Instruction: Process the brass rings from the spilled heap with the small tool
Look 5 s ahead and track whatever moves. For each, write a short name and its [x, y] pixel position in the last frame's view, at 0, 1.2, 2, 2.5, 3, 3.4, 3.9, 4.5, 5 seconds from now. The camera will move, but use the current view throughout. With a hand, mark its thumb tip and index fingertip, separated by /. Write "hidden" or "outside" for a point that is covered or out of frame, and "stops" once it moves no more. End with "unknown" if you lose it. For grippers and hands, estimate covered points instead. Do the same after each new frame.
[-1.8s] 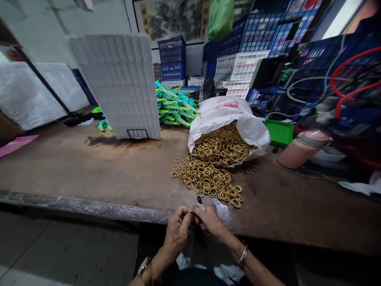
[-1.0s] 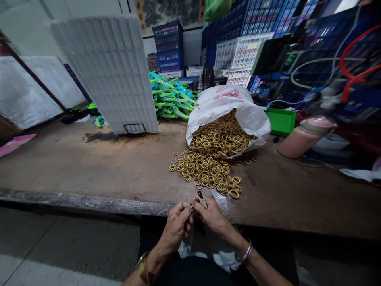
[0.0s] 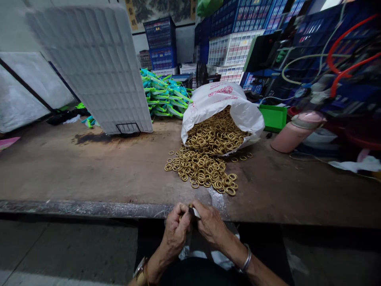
small knife with white handle: [195, 212] [235, 176] [204, 194] [203, 195] [203, 198] [197, 207] [199, 203] [195, 185] [202, 190]
brass ring: hidden hidden [193, 202] [192, 203] [191, 204] [190, 205] [195, 213] hidden hidden
handful of brass rings: hidden [189, 224] hidden hidden hidden hidden hidden [180, 223] hidden
left hand: [189, 211]/[188, 219] [198, 207]/[197, 210] [193, 205]/[196, 210] [191, 203]/[192, 212] [189, 203]/[188, 212] [190, 204]/[188, 212] [193, 213]/[192, 224] [185, 205]/[188, 205] [185, 200]/[186, 202]
right hand: [199, 216]/[191, 213] [230, 176]/[229, 177] [195, 195]/[198, 206] [193, 198]/[197, 208] [196, 201]/[195, 207] [202, 215]/[193, 211] [205, 209]/[199, 208] [199, 188]/[196, 183] [196, 195]/[197, 196]

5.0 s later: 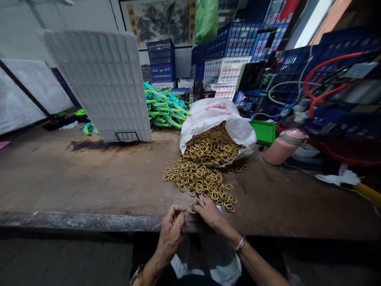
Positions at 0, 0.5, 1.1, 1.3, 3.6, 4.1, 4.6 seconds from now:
small knife with white handle: [201, 201] [200, 205] [200, 208] [196, 219] [229, 184] [246, 202] [243, 200]
brass ring: [193, 209] [191, 217] [189, 217] [189, 218] hidden hidden hidden
left hand: [185, 212]/[185, 214] [189, 218]/[192, 223] [187, 217]/[188, 226] [188, 216]/[187, 226] unknown
right hand: [195, 206]/[196, 208] [191, 209]/[192, 216] [192, 210]/[193, 220] [196, 222]/[193, 225] [234, 190]/[222, 180] [244, 203]/[243, 205] [235, 199]/[233, 201]

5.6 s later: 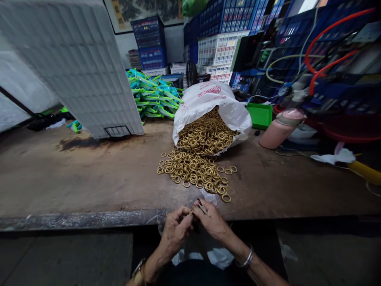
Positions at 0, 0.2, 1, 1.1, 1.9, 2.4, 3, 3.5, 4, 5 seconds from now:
small knife with white handle: [202, 207] [201, 207] [194, 215] [194, 215] [223, 189] [235, 165] [200, 195] [198, 199] [197, 202] [190, 201]
brass ring: [190, 213] [190, 211] [190, 209] [190, 209] [194, 223] [183, 230] hidden hidden hidden hidden
brass ring: [234, 169] [234, 169] [234, 169] [234, 169] [234, 169] [218, 184] [192, 208] [184, 209] [185, 211] [187, 220]
left hand: [193, 214]/[194, 221] [189, 211]/[192, 221] [190, 211]/[189, 218] [190, 212]/[189, 219] [195, 220]/[199, 230] [189, 213]/[189, 222] [188, 209]/[188, 201] [183, 212]/[187, 213] [184, 212]/[184, 218] [186, 223]/[186, 232]
right hand: [193, 206]/[196, 213] [193, 204]/[194, 213] [198, 217]/[191, 216] [198, 217]/[191, 216] [225, 192]/[218, 186] [236, 168]/[236, 167] [193, 204]/[194, 206] [186, 201]/[187, 207] [188, 203]/[189, 210] [197, 209]/[191, 205]

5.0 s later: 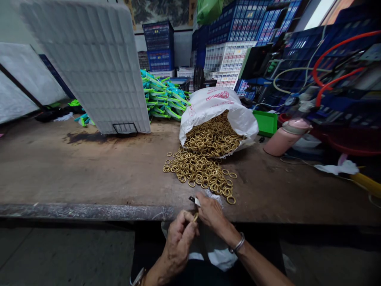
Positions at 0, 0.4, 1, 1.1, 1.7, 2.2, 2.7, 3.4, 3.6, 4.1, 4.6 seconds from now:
small knife with white handle: [195, 201] [191, 188] [202, 195] [201, 196] [199, 196] [199, 197] [192, 207] [193, 195] [193, 183] [196, 180] [204, 184]
brass ring: [196, 217] [185, 213] hidden hidden hidden hidden hidden hidden hidden hidden hidden
brass ring: hidden hidden [190, 199] [188, 202] [188, 203] [189, 206] [187, 207] [194, 213] hidden hidden hidden
handful of brass rings: hidden [179, 230] hidden hidden hidden hidden hidden hidden [179, 227] [177, 218] hidden
left hand: [195, 220]/[194, 229] [183, 208]/[186, 215] [184, 200]/[183, 195] [188, 201]/[188, 200] [189, 204]/[189, 209] [187, 206]/[188, 212] [185, 204]/[185, 210] [191, 214]/[192, 224] [183, 205]/[190, 216] [180, 200]/[182, 208] [190, 195]/[190, 188]
right hand: [202, 208]/[196, 204] [197, 191]/[193, 187] [193, 197]/[195, 201] [192, 201]/[195, 204] [190, 197]/[193, 205] [191, 199]/[192, 204] [196, 213]/[191, 213] [201, 200]/[195, 196] [199, 188]/[194, 178] [200, 181]/[197, 181] [196, 187]/[197, 189]

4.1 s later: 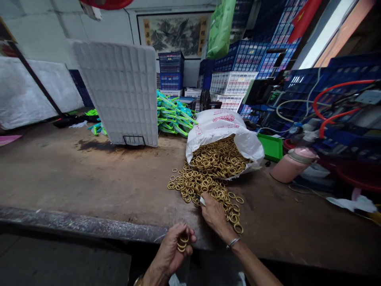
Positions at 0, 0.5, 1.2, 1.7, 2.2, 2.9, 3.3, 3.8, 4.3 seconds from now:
small knife with white handle: [201, 200] [210, 206] [207, 215] [207, 222] [200, 226] [216, 213] [243, 198] [231, 209] [205, 224]
brass ring: hidden [200, 213] [197, 220] [197, 224] [197, 222] [209, 245] hidden hidden hidden
brass ring: [239, 199] [239, 199] [239, 199] [239, 199] [239, 199] [239, 199] [228, 205] [213, 214] [195, 224]
handful of brass rings: [182, 242] hidden hidden hidden hidden hidden [191, 250] [194, 247] hidden
left hand: [186, 222]/[187, 232] [196, 217]/[196, 209] [199, 222]/[199, 230] [196, 221]/[197, 234] [197, 224]/[194, 232] [204, 242]/[208, 257] [197, 232]/[200, 228] [200, 224]/[200, 230] [198, 226]/[197, 235]
right hand: [206, 202]/[202, 202] [202, 209]/[203, 211] [198, 215]/[202, 222] [203, 222]/[200, 227] [208, 234]/[198, 227] [222, 218]/[213, 212] [243, 199]/[243, 198] [227, 206]/[226, 207] [197, 221]/[199, 229]

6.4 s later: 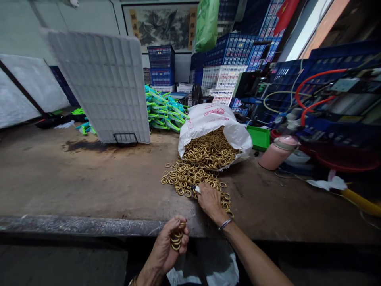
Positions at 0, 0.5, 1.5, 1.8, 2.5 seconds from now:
small knife with white handle: [197, 189] [199, 191] [197, 196] [197, 204] [197, 204]
brass ring: hidden hidden [193, 196] [186, 205] [187, 209]
handful of brass rings: [176, 238] [178, 229] [179, 221] [180, 222] [182, 227]
left hand: [179, 219]/[183, 221] [181, 210]/[182, 217] [182, 201]/[183, 203] [183, 204]/[185, 209] [185, 208]/[186, 214]
right hand: [200, 191]/[200, 189] [205, 194]/[200, 192] [198, 198]/[194, 196] [190, 202]/[190, 206] [191, 203]/[191, 210]

